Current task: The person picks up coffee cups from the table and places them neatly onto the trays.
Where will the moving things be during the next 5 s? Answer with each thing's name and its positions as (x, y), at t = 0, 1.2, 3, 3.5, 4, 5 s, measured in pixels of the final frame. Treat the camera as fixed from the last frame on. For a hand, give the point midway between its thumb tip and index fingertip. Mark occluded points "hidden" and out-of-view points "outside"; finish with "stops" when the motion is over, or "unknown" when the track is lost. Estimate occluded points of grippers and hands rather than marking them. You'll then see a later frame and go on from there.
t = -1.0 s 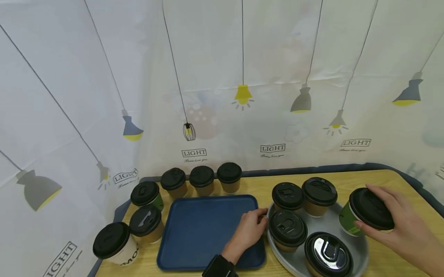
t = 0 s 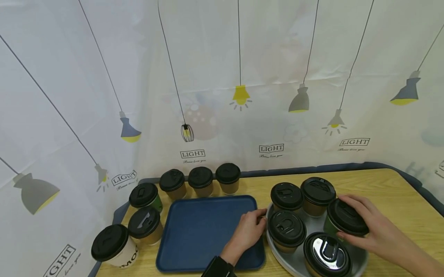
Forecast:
green coffee cup with black lid: (345, 220) (378, 182) stops
round light gray tray: (317, 232) (318, 232) (354, 211) stops
left hand: (267, 209) (267, 210) (305, 198) (292, 196) (230, 205) (180, 228)
right hand: (331, 212) (362, 237) unknown

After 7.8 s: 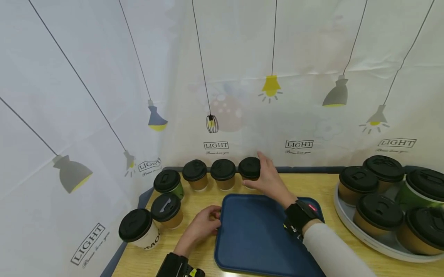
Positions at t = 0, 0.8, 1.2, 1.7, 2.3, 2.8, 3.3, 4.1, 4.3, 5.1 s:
brown coffee cup with black lid: (250, 172) (257, 170) (274, 172) (293, 181) (309, 197) stops
left hand: (223, 212) (223, 212) (223, 212) (223, 212) (222, 210) (222, 210) (222, 211) (222, 211) (222, 208) (223, 174)
right hand: (250, 165) (255, 164) (270, 165) (289, 172) (305, 186) (304, 188) (304, 189) (322, 229) (321, 233) (324, 235)

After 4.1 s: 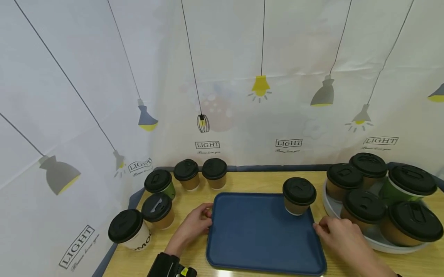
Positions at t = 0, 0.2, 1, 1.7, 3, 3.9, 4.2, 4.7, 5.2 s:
brown coffee cup with black lid: (215, 173) (215, 173) (214, 173) (215, 172) (254, 188) (266, 197) stops
left hand: (214, 210) (214, 207) (214, 173) (217, 170) (258, 183) (268, 194) (267, 194) (268, 195) (233, 183)

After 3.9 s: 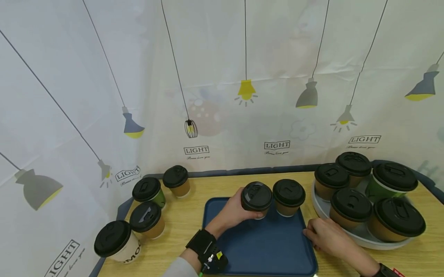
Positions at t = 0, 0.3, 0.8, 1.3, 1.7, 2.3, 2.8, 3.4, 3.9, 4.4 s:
brown coffee cup with black lid: (177, 180) (177, 180) (177, 180) (177, 180) (177, 180) (177, 180) (177, 179) (177, 179) (180, 176) (191, 174)
left hand: (258, 197) (258, 197) (258, 197) (223, 187) (193, 186) (180, 186) (179, 180) (181, 178) (184, 175) (196, 172)

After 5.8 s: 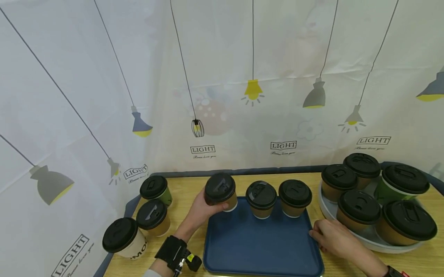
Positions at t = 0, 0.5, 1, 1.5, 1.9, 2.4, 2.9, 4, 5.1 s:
brown coffee cup with black lid: (221, 192) (227, 200) stops
left hand: (226, 189) (231, 196) (232, 197) (233, 198) (229, 198) (212, 196) (195, 196) (125, 218) (123, 227)

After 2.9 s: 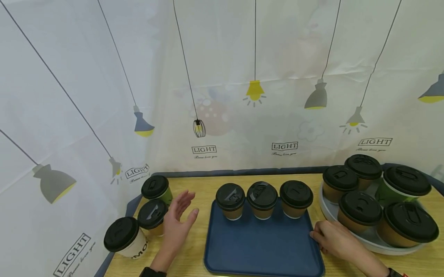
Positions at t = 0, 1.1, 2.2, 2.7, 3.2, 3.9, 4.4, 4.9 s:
white lettered coffee cup with black lid: (126, 238) (125, 237) (125, 237) (115, 240) (114, 231) (169, 220) (237, 223) (279, 226)
left hand: (196, 196) (126, 217) (124, 226) (115, 229) (117, 220) (171, 210) (238, 211) (278, 212)

